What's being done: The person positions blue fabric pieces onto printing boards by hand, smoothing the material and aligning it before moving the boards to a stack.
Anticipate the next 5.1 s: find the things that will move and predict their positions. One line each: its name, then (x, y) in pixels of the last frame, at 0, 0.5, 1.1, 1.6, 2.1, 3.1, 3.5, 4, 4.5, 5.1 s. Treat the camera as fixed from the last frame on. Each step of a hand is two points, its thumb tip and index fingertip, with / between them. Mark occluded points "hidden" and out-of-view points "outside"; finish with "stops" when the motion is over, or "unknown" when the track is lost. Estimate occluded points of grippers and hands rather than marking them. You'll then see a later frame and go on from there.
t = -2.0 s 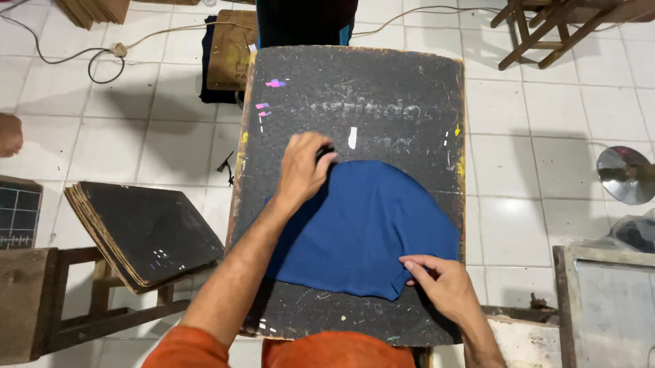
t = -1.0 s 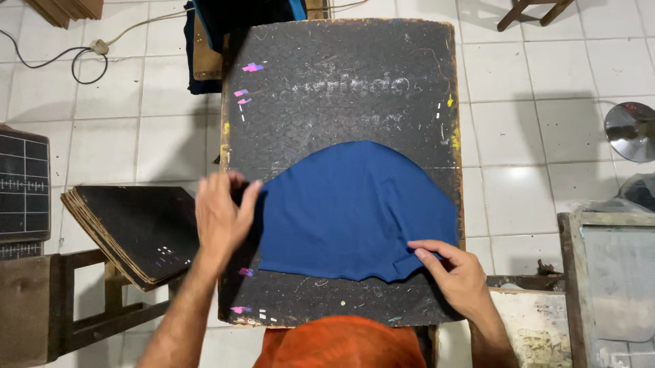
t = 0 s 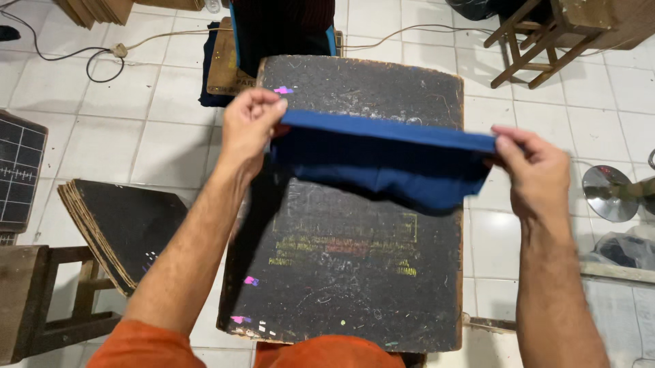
blue fabric sleeve piece: (377, 158) (362, 48) (359, 114) (361, 131) (360, 138) stops
left hand: (286, 103)/(277, 102) (281, 59)/(280, 53) (280, 145)/(283, 139) (279, 161)/(269, 148) (278, 168)/(269, 155) (351, 207)/(348, 180) (277, 147)/(270, 142) (275, 101)/(267, 102) (279, 107)/(271, 107) (280, 109)/(267, 99)
right hand: (499, 139)/(497, 129) (458, 91)/(455, 81) (435, 171)/(436, 163) (436, 190)/(438, 182) (435, 195)/(437, 189) (367, 219)/(366, 191) (457, 167)/(462, 165) (446, 121)/(453, 126) (438, 124)/(449, 121) (441, 122)/(453, 130)

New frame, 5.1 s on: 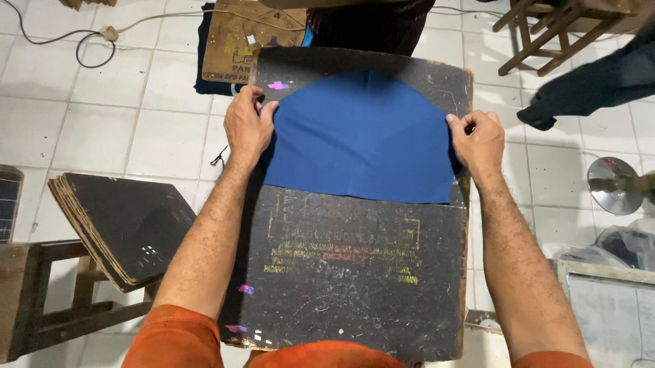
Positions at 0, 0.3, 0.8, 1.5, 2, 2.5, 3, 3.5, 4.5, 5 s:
left hand: (275, 106)/(261, 95) (269, 106)/(260, 93) (265, 104)/(259, 95) (337, 136)/(316, 106) (372, 179)/(358, 139) (438, 190)/(450, 175) (439, 164)/(454, 144) (437, 165)/(452, 146) (384, 138)/(384, 109) (376, 130)/(367, 96)
right hand: (448, 121)/(461, 130) (449, 122)/(461, 127) (452, 120)/(463, 131) (373, 134)/(385, 104) (389, 219)/(407, 186) (450, 207)/(458, 205) (458, 195)/(459, 197) (447, 189)/(453, 194) (440, 137)/(454, 131) (455, 132)/(472, 134)

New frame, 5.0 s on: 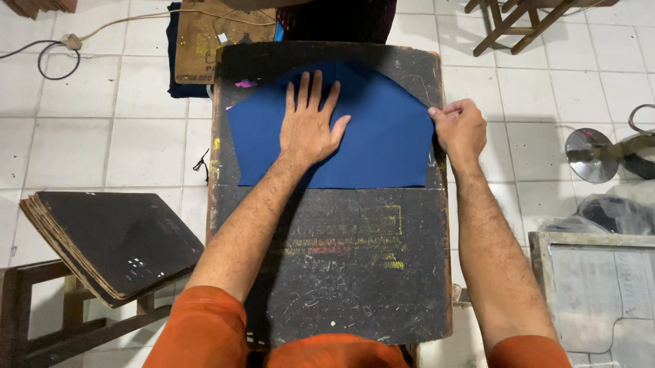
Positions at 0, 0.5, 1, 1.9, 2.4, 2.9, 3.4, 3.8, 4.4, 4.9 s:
left hand: (349, 118)/(338, 84) (319, 155)/(304, 128) (297, 193)/(269, 160) (362, 342)/(373, 287) outside/(376, 359) outside outside outside outside outside
right hand: (429, 113)/(445, 113) (376, 137)/(413, 112) (403, 243)/(423, 213) outside outside outside outside outside outside outside

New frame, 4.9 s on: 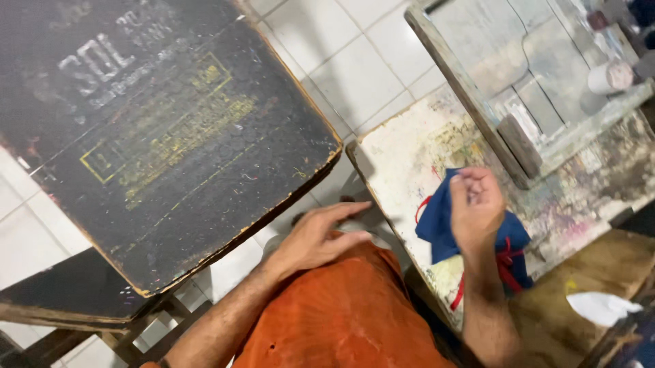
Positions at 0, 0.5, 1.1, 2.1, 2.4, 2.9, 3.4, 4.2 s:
blue fabric sleeve piece: (445, 215) (343, 184) (188, 60) (132, 120) (171, 138) (196, 150) (167, 146) outside
left hand: (367, 235)/(370, 207) (277, 202)/(292, 188) (106, 156)/(46, 129) (66, 234)/(56, 203) (132, 237)/(136, 226) (154, 239)/(156, 236) (71, 231)/(78, 230) outside
right hand: (457, 177)/(459, 174) (390, 180)/(376, 177) (219, 44)/(181, 45) (276, 100)/(261, 90) (285, 117)/(277, 124) (308, 146)/(303, 131) (289, 61)/(285, 62) outside

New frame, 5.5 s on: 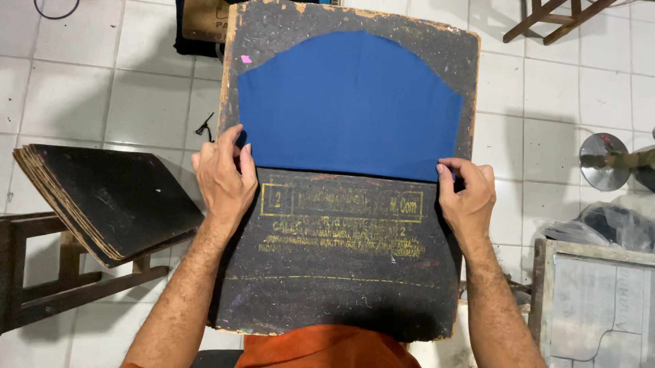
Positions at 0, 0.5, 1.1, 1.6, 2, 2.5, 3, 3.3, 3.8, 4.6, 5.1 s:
left hand: (247, 146)/(242, 130) (319, 183)/(309, 147) (276, 154)/(262, 149) (250, 81)/(236, 85) (244, 76)/(233, 66) (262, 80)/(243, 54) (321, 110)/(292, 73) (312, 111)/(275, 73) (376, 207)/(381, 169) (336, 205)/(310, 162) (398, 181)/(386, 179)
right hand: (439, 167)/(441, 165) (376, 184)/(384, 159) (442, 172)/(440, 176) (447, 101)/(460, 102) (460, 102)/(468, 100) (444, 94)/(464, 84) (347, 97)/(360, 60) (409, 138)/(438, 106) (376, 209)/(404, 173) (457, 186)/(462, 181) (451, 170)/(453, 176)

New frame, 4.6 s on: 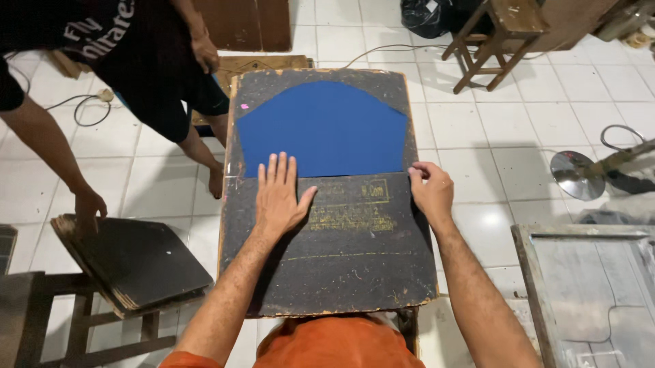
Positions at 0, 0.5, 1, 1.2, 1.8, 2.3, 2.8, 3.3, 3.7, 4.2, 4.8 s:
left hand: (316, 188)/(293, 161) (363, 171)/(354, 170) (370, 157)/(364, 153) (398, 151)/(395, 128) (399, 157)/(392, 125) (429, 203)/(413, 168) (448, 318)/(446, 277) outside outside outside outside
right hand: (410, 169)/(413, 165) (401, 157)/(405, 163) (400, 164)/(409, 159) (400, 164)/(411, 158) (489, 307)/(488, 305) outside outside outside outside outside outside

